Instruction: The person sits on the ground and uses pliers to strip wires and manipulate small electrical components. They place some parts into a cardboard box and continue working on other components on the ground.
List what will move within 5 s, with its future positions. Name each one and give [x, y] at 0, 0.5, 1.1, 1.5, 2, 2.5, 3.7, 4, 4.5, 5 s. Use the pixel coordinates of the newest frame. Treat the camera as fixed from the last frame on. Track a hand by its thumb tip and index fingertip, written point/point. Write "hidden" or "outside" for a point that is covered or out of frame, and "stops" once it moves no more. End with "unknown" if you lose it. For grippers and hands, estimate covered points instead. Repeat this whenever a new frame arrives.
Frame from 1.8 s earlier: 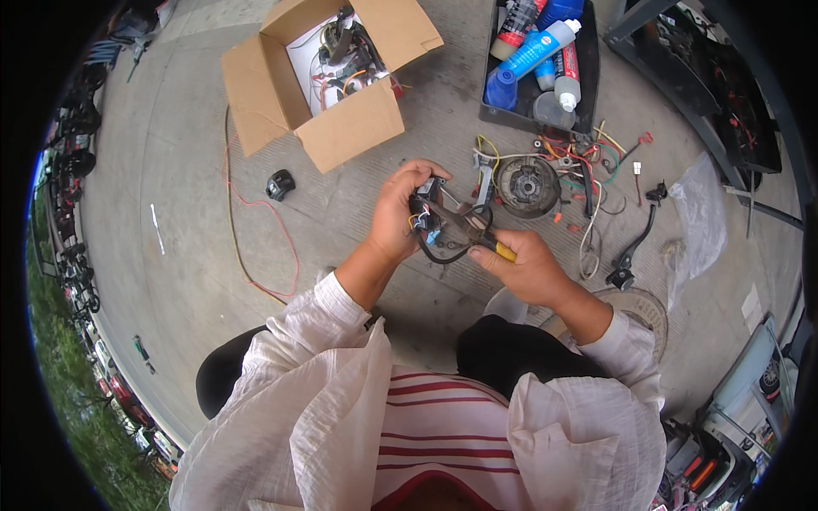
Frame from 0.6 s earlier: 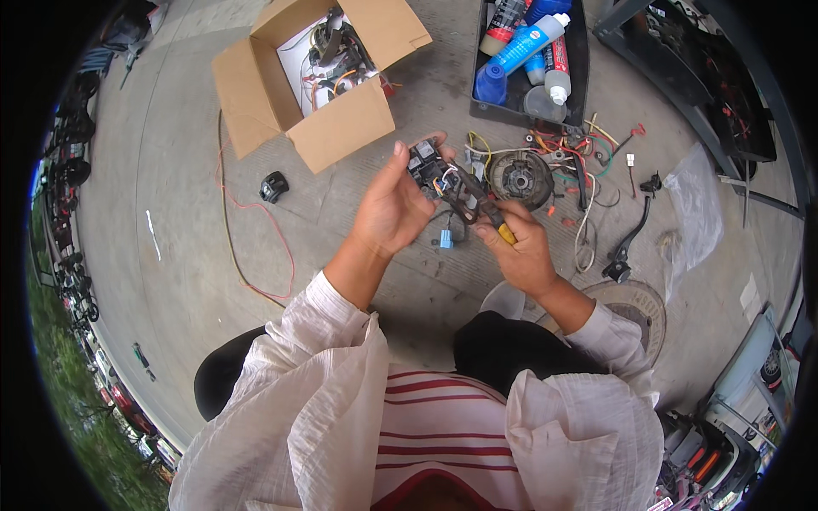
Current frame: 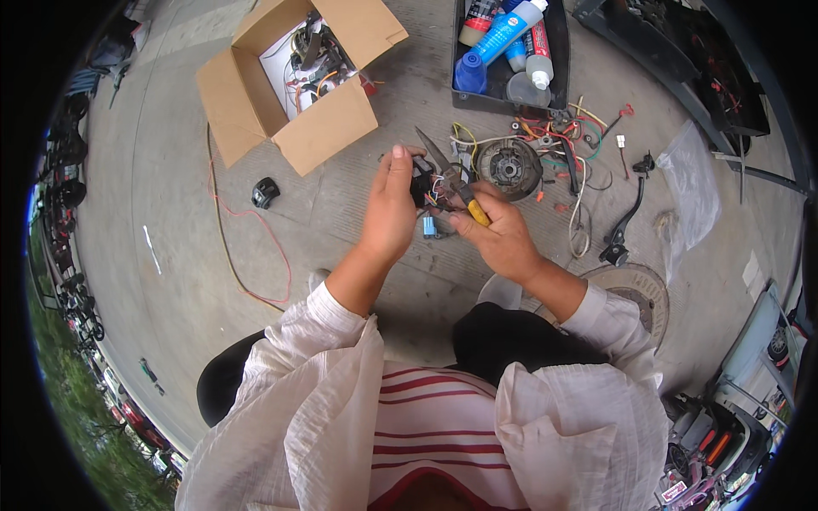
black switch with cable and blue connector: [432, 192] [431, 208] [432, 182] [436, 196] [408, 160] [294, 255] [267, 240] [210, 229] [233, 209] [229, 205]
yellow-handled pliers: [458, 185] [457, 199] [487, 163] [493, 172] [484, 192] [463, 246] [429, 219] [415, 213] [404, 237] [393, 239]
long thin red wire: [270, 231] [270, 231] [270, 231] [270, 231] [270, 231] [270, 231] [270, 231] [270, 231] [270, 231] [196, 213]
left hand: [399, 148]/[425, 156] [414, 160]/[432, 174] [393, 154]/[416, 149] [413, 180]/[443, 157] [356, 161]/[364, 108] [203, 241]/[224, 211] [273, 246]/[286, 263] [220, 223]/[224, 215] [245, 206]/[245, 208] [239, 207]/[242, 209]
right hand: [451, 220]/[449, 204] [450, 228]/[455, 239] [474, 188]/[474, 202] [478, 196]/[474, 198] [483, 219]/[481, 224] [472, 269]/[462, 271] [429, 243]/[433, 244] [423, 233]/[430, 227] [411, 256]/[416, 245] [400, 252]/[409, 244]

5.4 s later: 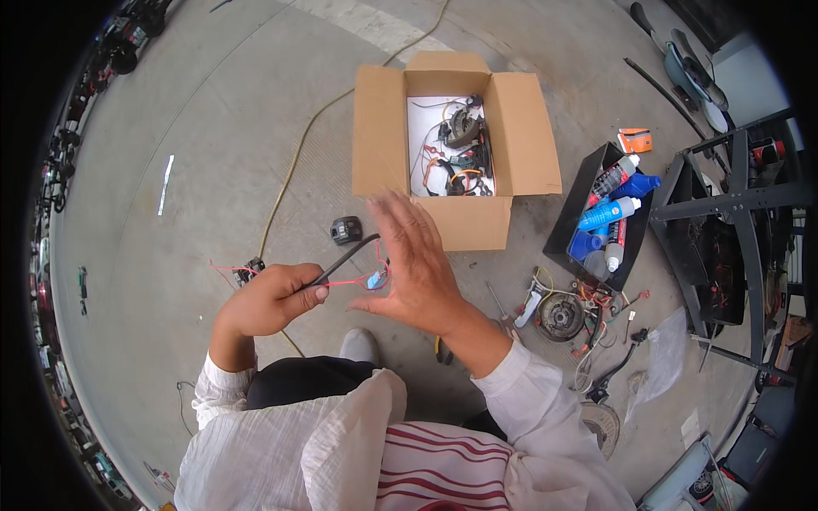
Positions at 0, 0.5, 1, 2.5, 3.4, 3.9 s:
black switch with cable and blue connector: [320, 275] [396, 244] [331, 243] [330, 302] stops
long thin red wire: [335, 282] [431, 227] [346, 212] [374, 283] stops
open cardboard box: [454, 146] [454, 146] [454, 146] [445, 179] [444, 186] [443, 191]
white rectangular plate with red wire: hidden hidden hidden hidden [377, 185] [353, 290]
left hand: [324, 280]/[315, 293] [366, 193]/[380, 209] [346, 203]/[352, 226] [419, 161]/[420, 153] [295, 207]/[294, 208] [306, 278]/[307, 267]
right hand: [359, 298]/[378, 205] [379, 282]/[391, 247] [379, 301]/[376, 287] [437, 273]/[441, 244] [441, 282]/[443, 251] [441, 282]/[443, 252]

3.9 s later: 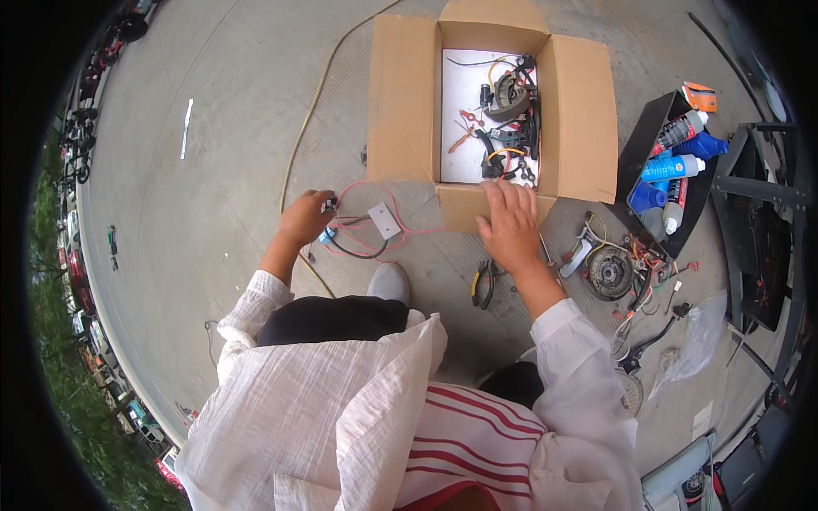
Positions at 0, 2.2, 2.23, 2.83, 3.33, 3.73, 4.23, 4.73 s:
dark grey cable: [476, 63] hidden hidden hidden [480, 76] [487, 82] [496, 88] [434, 53]
curved metal brake shoes: [509, 98] [509, 98] [509, 98] [500, 114] [504, 113] [504, 113] [483, 106] [487, 104]
black brake lever: hidden [520, 86] [520, 86] [513, 95] hidden hidden hidden [480, 78]
left hand: [332, 208]/[334, 195] [462, 87]/[471, 85] [476, 84]/[486, 85] [492, 82]/[496, 79] [467, 64]/[470, 60] [494, 89]/[503, 86] [471, 79]/[467, 73] [390, 90]/[374, 102]
right hand: [484, 218]/[489, 183] [476, 212]/[483, 199] stops

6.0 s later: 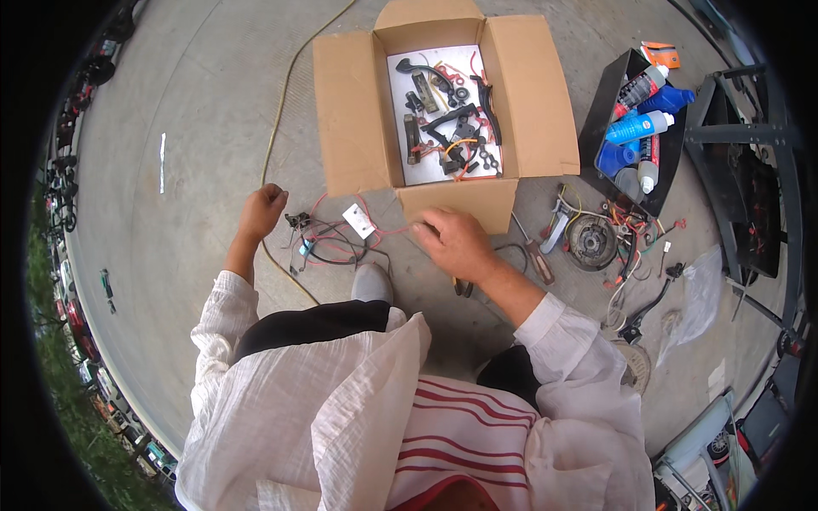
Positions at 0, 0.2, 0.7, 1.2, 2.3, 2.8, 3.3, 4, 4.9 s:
open cardboard box: [445, 109] [445, 109] [444, 105] [449, 106] [457, 94] [452, 95] [449, 96] [457, 96] [455, 99]
short greenish wire: hidden hidden [419, 82] [295, 190] hidden hidden hidden hidden hidden
yellow and orange wires: [460, 143] [460, 143] [436, 90] hidden hidden [425, 86] [431, 87] [477, 73] hidden
curved metal brake shoes: [423, 95] [423, 95] [423, 95] [423, 95] [423, 95] [423, 95] [423, 95] [423, 95] [436, 125]
left hand: [286, 193]/[281, 200] [365, 133]/[361, 131] [407, 78]/[425, 92] [268, 158]/[292, 169] [415, 73]/[412, 72] [408, 64]/[407, 63] [429, 84]/[414, 85] [465, 72]/[478, 64] [412, 129]/[423, 117]
right hand: [423, 227]/[424, 220] [482, 153]/[484, 144] [478, 158]/[483, 157] [479, 157]/[485, 159] [469, 164]/[476, 166] stops

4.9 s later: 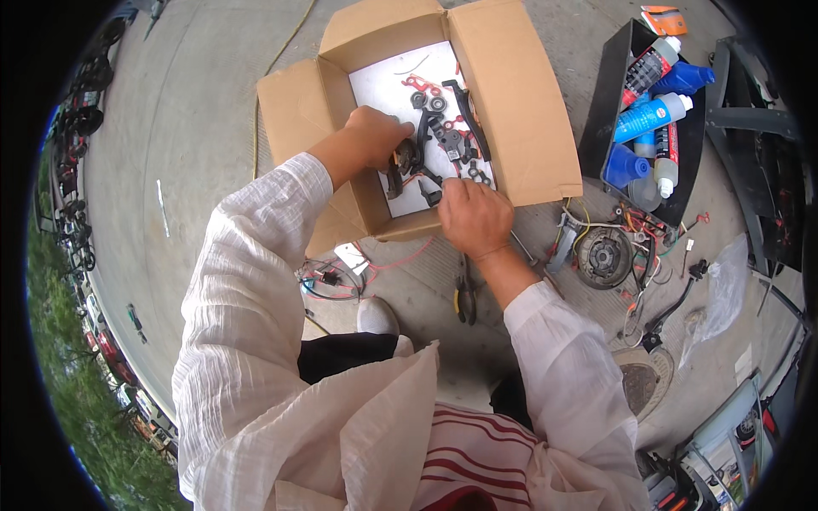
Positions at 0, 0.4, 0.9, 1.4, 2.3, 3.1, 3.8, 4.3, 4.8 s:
open cardboard box: [417, 123] [415, 124] [416, 124] [414, 123] [411, 125] [414, 136] [432, 136] [404, 121] [424, 130]
yellow and orange wires: hidden hidden hidden hidden [293, 174] [321, 270] [336, 295] stops
curved metal brake shoes: [404, 155] [386, 152] [396, 156] [388, 92] [403, 79] stops
black brake lever: hidden [391, 104] [422, 89] stops
small orange connector: hidden hidden hidden hidden hidden [489, 205] [611, 284] [622, 285] [622, 285]
yellow and white wire: [578, 216] [578, 216] [578, 216] [578, 216] [578, 216] [578, 216] [578, 216] [574, 216] [565, 278]
left hand: [384, 157]/[395, 139] [365, 98]/[377, 93] [386, 142]/[394, 135] [361, 86]/[384, 68] [312, 141]/[327, 137] [302, 274]/[301, 262] [367, 245]/[366, 216] [396, 212]/[382, 206] [541, 280]/[531, 264]
right hand: [447, 193]/[453, 194] [448, 192]/[454, 195] [448, 190]/[456, 194] [447, 190]/[454, 194] [450, 188]/[455, 188] [498, 217]/[493, 202] [595, 301]/[597, 290] [563, 247]/[572, 217] [542, 331]/[538, 318]

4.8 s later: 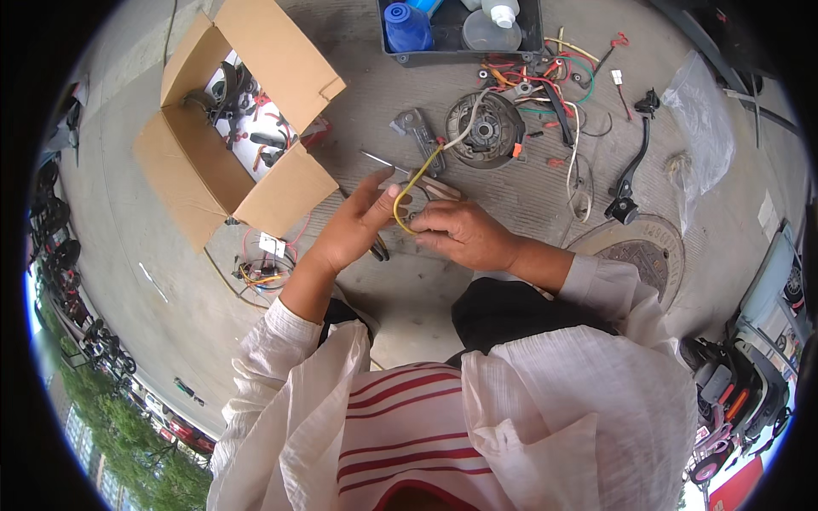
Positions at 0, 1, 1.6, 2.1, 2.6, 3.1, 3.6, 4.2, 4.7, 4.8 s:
yellow and white wire: [422, 172] [390, 221] [395, 223] [394, 222] [393, 223] [395, 223] [396, 182] [400, 222] stops
wire with thick black sleeve: [560, 118] [559, 127] [583, 200] [590, 184] stops
black wire with red terminals: hidden [518, 143] [518, 143] [511, 170] [554, 187] [529, 214] stops
round metal drum brake: [484, 129] [484, 129] [484, 129] [484, 129] [484, 129] [483, 146] [437, 255] [170, 121] [219, 95] [225, 93]
looped white wire: [574, 166] [574, 166] [574, 166] [574, 166] [574, 166] [574, 166] [574, 166] [532, 170] [534, 195] [537, 198]
left hand: [391, 186]/[392, 176] [382, 197]/[383, 189] [397, 202]/[398, 193] [398, 209]/[399, 200] [395, 205]/[395, 196] [400, 206]/[395, 187] [425, 250]/[422, 212] [157, 132]/[166, 129] [202, 95]/[208, 99] [207, 101]/[214, 104]
right hand: [422, 240]/[413, 228] [554, 145]/[544, 140] [562, 216]/[560, 214] [530, 162]/[536, 133] [574, 213]/[591, 199] [495, 160]/[512, 155] [475, 220]/[477, 204] [539, 159]/[539, 145] [534, 181]/[534, 168] [533, 186]/[532, 172]

